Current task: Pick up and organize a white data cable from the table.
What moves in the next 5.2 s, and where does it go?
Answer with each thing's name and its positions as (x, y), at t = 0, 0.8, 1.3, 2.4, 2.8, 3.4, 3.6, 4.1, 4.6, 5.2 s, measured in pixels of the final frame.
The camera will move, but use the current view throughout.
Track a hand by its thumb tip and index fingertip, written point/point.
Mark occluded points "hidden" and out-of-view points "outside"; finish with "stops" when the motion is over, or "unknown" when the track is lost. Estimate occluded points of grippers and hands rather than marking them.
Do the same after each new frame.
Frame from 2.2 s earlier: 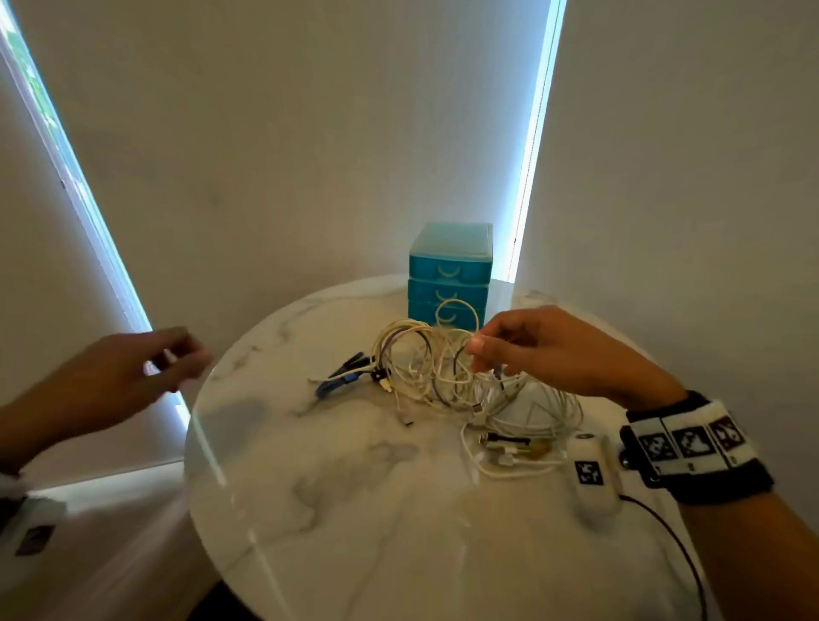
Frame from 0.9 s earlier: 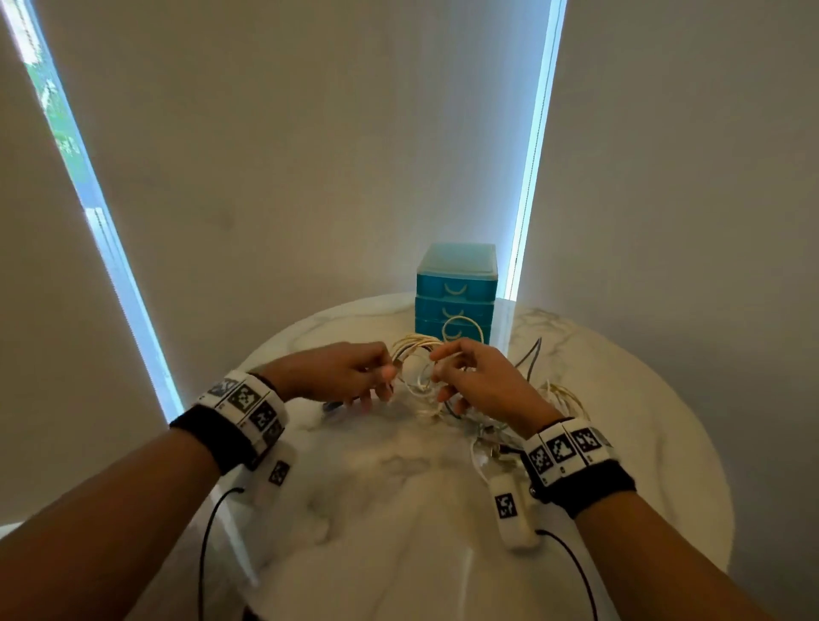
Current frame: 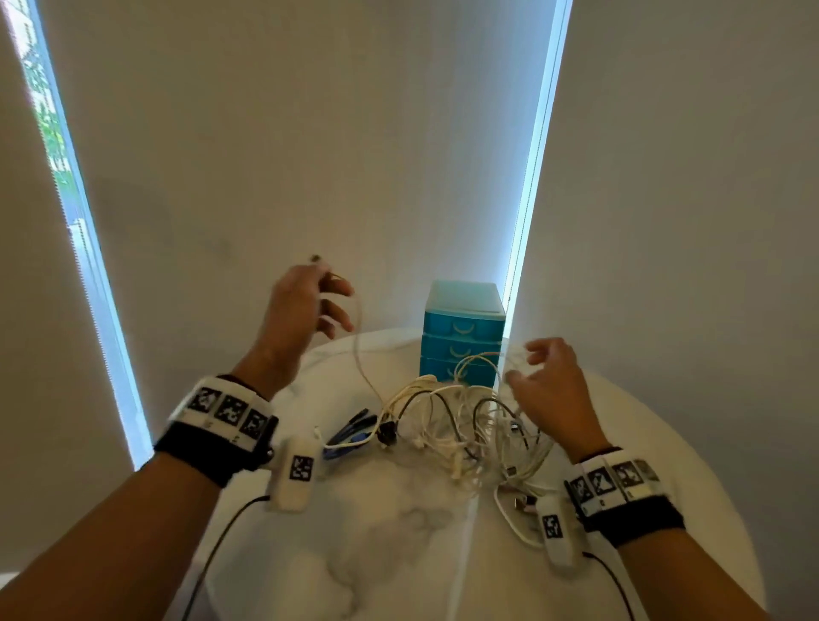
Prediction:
thin pinkish-white data cable: (367, 378) (470, 347) (462, 353) (495, 286) (449, 362) (402, 330) (400, 335) (452, 446) (368, 344) (407, 411)
tangled bunch of cables: (458, 429) (480, 435) (475, 433) (492, 424) (477, 425) (475, 423) (472, 421) (485, 430) (464, 424) (462, 417)
left hand: (319, 266)/(338, 281) (423, 323)/(431, 331) (451, 343)/(456, 354) (495, 368)/(493, 346) (443, 330)/(444, 320) (343, 307)/(341, 306) (375, 312)/(380, 313) (488, 378)/(478, 403) (359, 295)/(368, 304) (444, 331)/(446, 344)
right hand: (507, 370)/(526, 349) (519, 355)/(511, 352) (486, 372)/(478, 367) (530, 341)/(538, 329) (480, 401)/(489, 385) (532, 365)/(541, 377) (530, 355)/(528, 374) (484, 370)/(491, 373) (500, 403)/(512, 398) (469, 334)/(461, 324)

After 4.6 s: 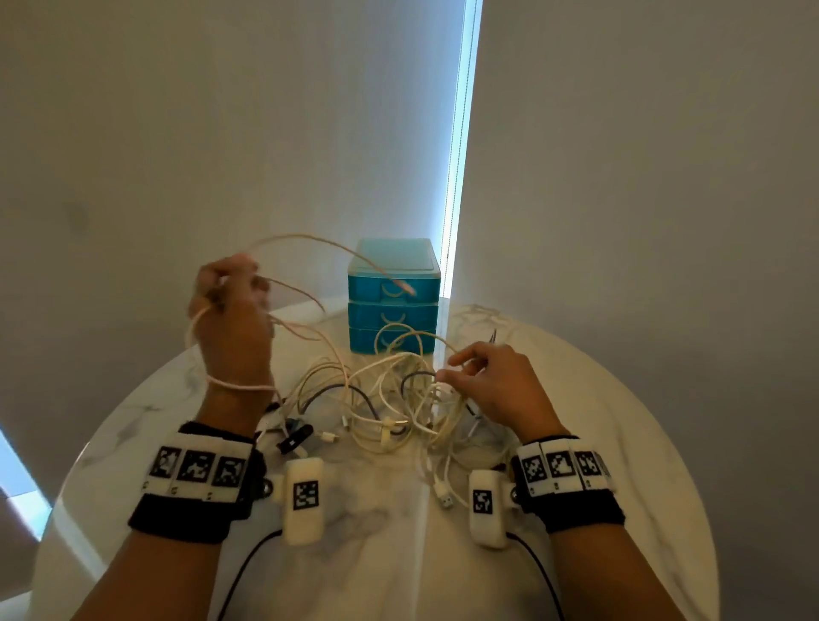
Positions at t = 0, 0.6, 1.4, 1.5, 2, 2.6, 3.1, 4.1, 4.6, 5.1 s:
thin pinkish-white data cable: (262, 320) (318, 401) (379, 299) (360, 292) (283, 363) (294, 368) (244, 270) (147, 479) (135, 487) (133, 512)
thin white USB cable: hidden hidden hidden hidden hidden hidden hidden (425, 448) (402, 411) (417, 409)
thick white USB cable: hidden hidden (476, 516) (476, 516) (476, 516) (476, 516) (476, 509) (477, 500) (463, 499) (453, 498)
tangled bunch of cables: (397, 403) (382, 403) (382, 403) (382, 403) (382, 403) (382, 403) (423, 390) (447, 377) (441, 369) (442, 377)
left hand: (242, 256)/(256, 268) (356, 295)/(363, 312) (292, 279)/(295, 251) (311, 250)/(316, 225) (336, 298)/(320, 186) (379, 310)/(379, 245) (278, 137)/(288, 162) (427, 349)/(412, 344) (417, 346)/(412, 367) (410, 412)/(397, 412)
right hand: (436, 374)/(450, 366) (390, 296)/(381, 285) (476, 232)/(501, 222) (319, 255)/(328, 192) (355, 248)/(337, 223) (395, 291)/(397, 275) (320, 432)/(301, 413) (450, 355)/(460, 332) (495, 291)/(500, 297) (528, 331)/(539, 334)

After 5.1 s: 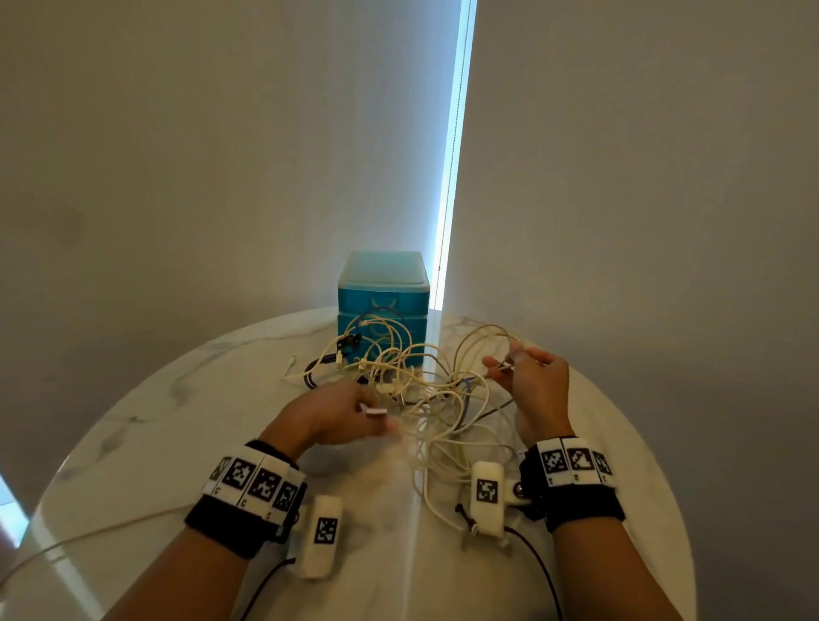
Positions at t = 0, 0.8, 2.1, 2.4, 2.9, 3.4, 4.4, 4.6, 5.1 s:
thin pinkish-white data cable: (113, 526) (60, 533) (112, 493) (96, 500) (71, 513) (67, 508) (73, 499) (84, 502) (75, 520)
thin white USB cable: (403, 423) (296, 305) (400, 340) (392, 339) (304, 287) (282, 278) (365, 265) (393, 247) (316, 198)
thick white USB cable: (438, 512) (433, 495) hidden hidden (431, 506) (426, 502) (415, 489) stops
tangled bunch of cables: (429, 391) (401, 375) (425, 389) (413, 395) (402, 374) (406, 378) (414, 390) (414, 390) (402, 392)
left hand: (397, 425)/(384, 426) (217, 281)/(224, 281) (418, 348)/(418, 361) (394, 331)/(395, 352) (251, 272)/(262, 291) (196, 282)/(226, 287) (302, 280)/(310, 284) (390, 325)/(393, 327) (328, 291)/(319, 279)
right hand: (514, 345)/(525, 349) (474, 343)/(475, 355) (431, 333)/(444, 345) (432, 335)/(445, 344) (465, 344)/(473, 348) (467, 365)/(484, 343) (443, 311)/(437, 313) (449, 306)/(443, 306) (419, 381)/(431, 371)

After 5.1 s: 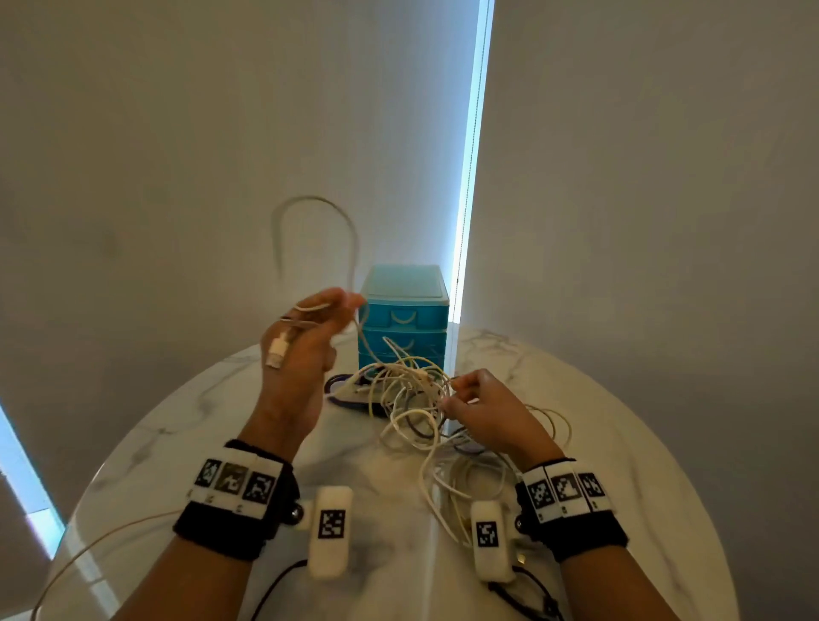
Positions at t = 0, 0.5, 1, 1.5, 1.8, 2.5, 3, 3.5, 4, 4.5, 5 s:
thin pinkish-white data cable: (109, 531) (107, 537) (118, 554) (122, 564) (124, 566) (99, 571) (105, 575) (118, 567) (124, 565) (117, 562) (111, 570)
thin white USB cable: (339, 218) (371, 214) (427, 320) (453, 335) (450, 338) (392, 359) (464, 339) (420, 256) (422, 263) (411, 243) (407, 293)
tangled bunch of cables: (422, 407) (429, 422) (446, 428) (444, 422) (451, 440) (423, 416) (440, 427) (426, 418) (429, 426) (421, 418) (422, 420)
left hand: (350, 307)/(341, 295) (365, 309)/(367, 300) (437, 365)/(427, 340) (408, 352)/(404, 334) (442, 384)/(432, 359) (345, 310)/(352, 314) (424, 365)/(423, 356) (377, 329)/(365, 321) (394, 334)/(385, 330) (360, 321)/(361, 319) (344, 329)/(336, 332)
right hand: (439, 396)/(451, 386) (391, 375)/(387, 370) (469, 320)/(452, 318) (517, 310)/(500, 305) (485, 312)/(465, 306) (395, 426)/(379, 406) (500, 319)/(467, 331) (427, 379)/(433, 370) (403, 366)/(410, 355) (461, 332)/(452, 332) (482, 345)/(477, 359)

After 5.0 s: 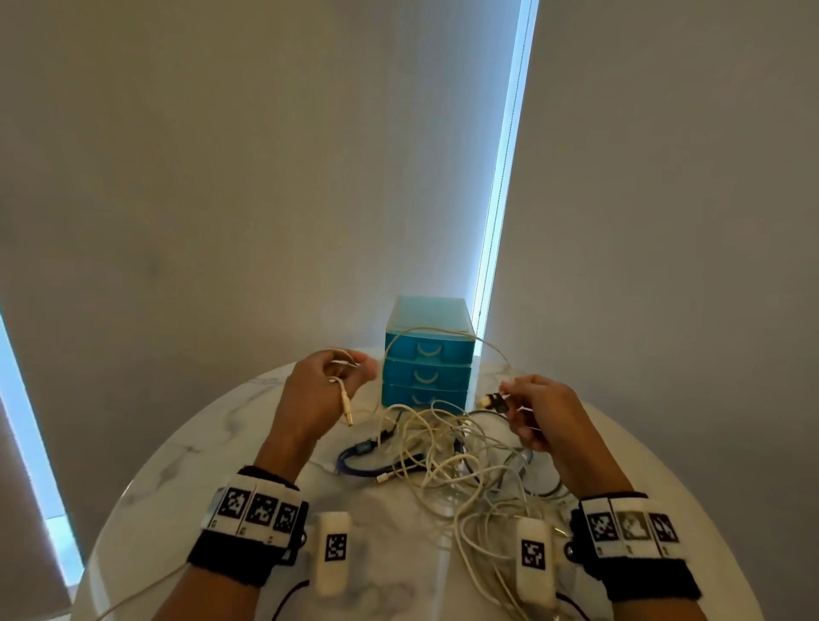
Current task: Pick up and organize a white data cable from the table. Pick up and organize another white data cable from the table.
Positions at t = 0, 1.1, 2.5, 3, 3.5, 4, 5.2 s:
thin pinkish-white data cable: (141, 590) (340, 308) (297, 442) (288, 416) (190, 286) (326, 424) (150, 538)
thin white USB cable: (438, 329) (326, 416) (307, 445) (312, 415) (215, 304) (334, 421) (246, 452)
thick white USB cable: hidden hidden (478, 584) (478, 584) (478, 584) (478, 584) (449, 469)
tangled bunch of cables: (448, 458) (430, 461) (430, 461) (430, 461) (430, 461) (430, 461) (453, 457)
left hand: (375, 361)/(367, 363) (361, 315)/(341, 287) (404, 354)/(395, 309) (370, 367)/(359, 364) (84, 194)/(69, 206) (406, 340)/(408, 349) (424, 377)/(423, 405)
right hand: (510, 384)/(505, 399) (356, 289)/(368, 284) (381, 321)/(392, 317) (422, 330)/(407, 321) (428, 321)/(408, 303) (428, 356)/(422, 361) (454, 398)/(457, 406)

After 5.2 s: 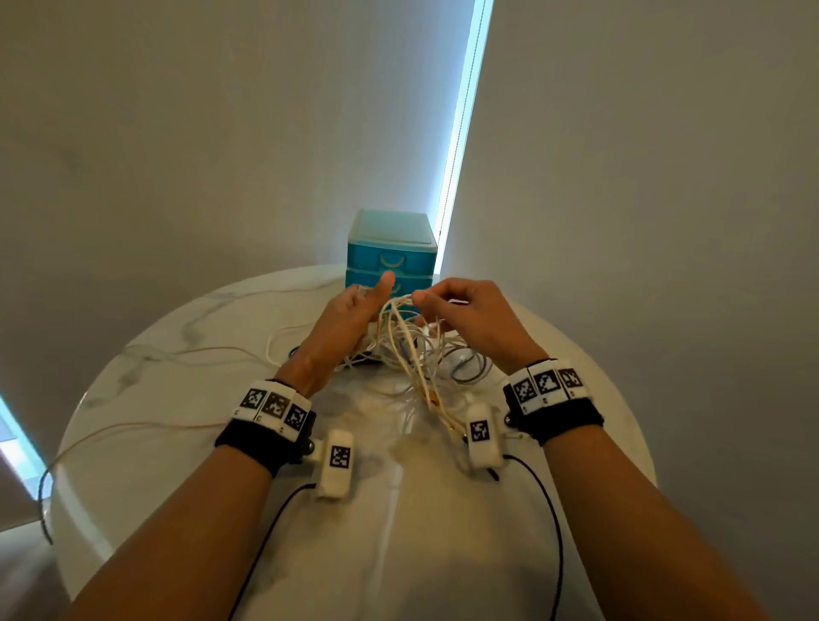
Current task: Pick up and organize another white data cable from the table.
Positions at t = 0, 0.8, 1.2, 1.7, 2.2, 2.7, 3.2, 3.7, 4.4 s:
thin pinkish-white data cable: (122, 425) (106, 434) (126, 421) (108, 433) (90, 438) (80, 439) (112, 432) (132, 440) (123, 466)
thin white USB cable: (211, 348) (173, 348) (204, 341) (165, 381) (159, 371) (100, 379) (165, 381) (145, 390) (169, 411)
thick white USB cable: (412, 359) (360, 365) (372, 429) (386, 331) (349, 359) (351, 359) (384, 375) (388, 329) (440, 365)
tangled bunch of cables: (416, 348) (403, 340) (408, 344) (394, 339) (394, 339) (376, 341) (415, 353) (400, 348) (403, 345)
left hand: (388, 277)/(387, 306) (326, 268)/(327, 283) (360, 259)/(356, 272) (340, 253)/(370, 267) (292, 238)/(335, 254) (186, 204)/(211, 262) (428, 324)/(418, 341) (391, 252)/(395, 290) (395, 280)/(396, 309)
right hand: (417, 296)/(420, 305) (472, 292)/(467, 300) (514, 276)/(503, 271) (433, 290)/(420, 289) (374, 369)/(371, 370) (406, 351)/(413, 346) (425, 300)/(436, 277) (396, 311)/(413, 292) (442, 271)/(430, 260)

